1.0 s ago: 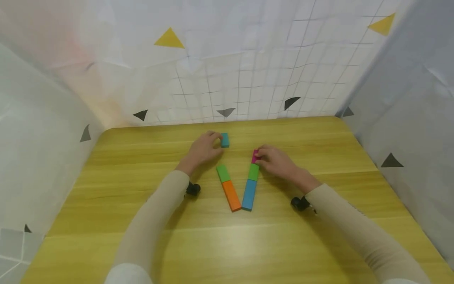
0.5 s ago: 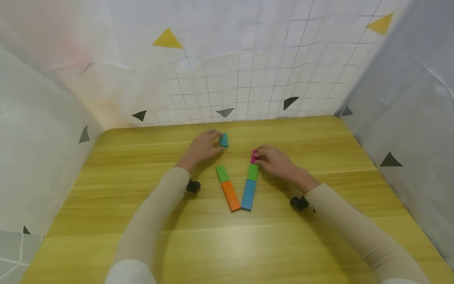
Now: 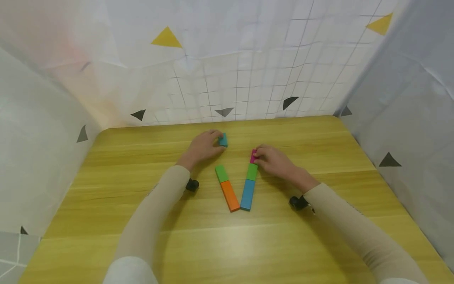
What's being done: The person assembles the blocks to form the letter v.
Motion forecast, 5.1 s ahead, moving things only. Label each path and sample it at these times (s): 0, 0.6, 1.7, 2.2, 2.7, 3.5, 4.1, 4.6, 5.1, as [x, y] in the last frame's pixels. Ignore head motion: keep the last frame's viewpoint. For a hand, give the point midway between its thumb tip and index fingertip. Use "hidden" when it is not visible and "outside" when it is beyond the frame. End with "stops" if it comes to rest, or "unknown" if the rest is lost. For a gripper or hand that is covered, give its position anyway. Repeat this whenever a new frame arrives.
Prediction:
small light blue block: [223, 140] [224, 140] [222, 142] [221, 141] [217, 143] [216, 146] stops
left hand: [229, 143] [230, 144] [228, 143] [227, 143] [223, 144] [223, 148] [223, 150] stops

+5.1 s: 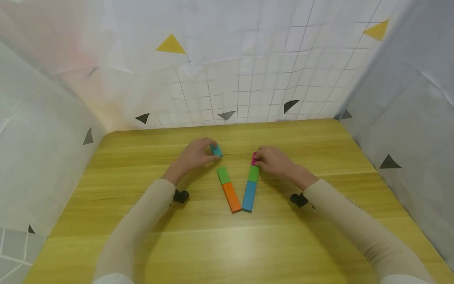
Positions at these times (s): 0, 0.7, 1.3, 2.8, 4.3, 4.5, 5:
small light blue block: [216, 151] [217, 155] [217, 158] [219, 160] stops
left hand: [223, 153] [224, 157] [223, 159] stops

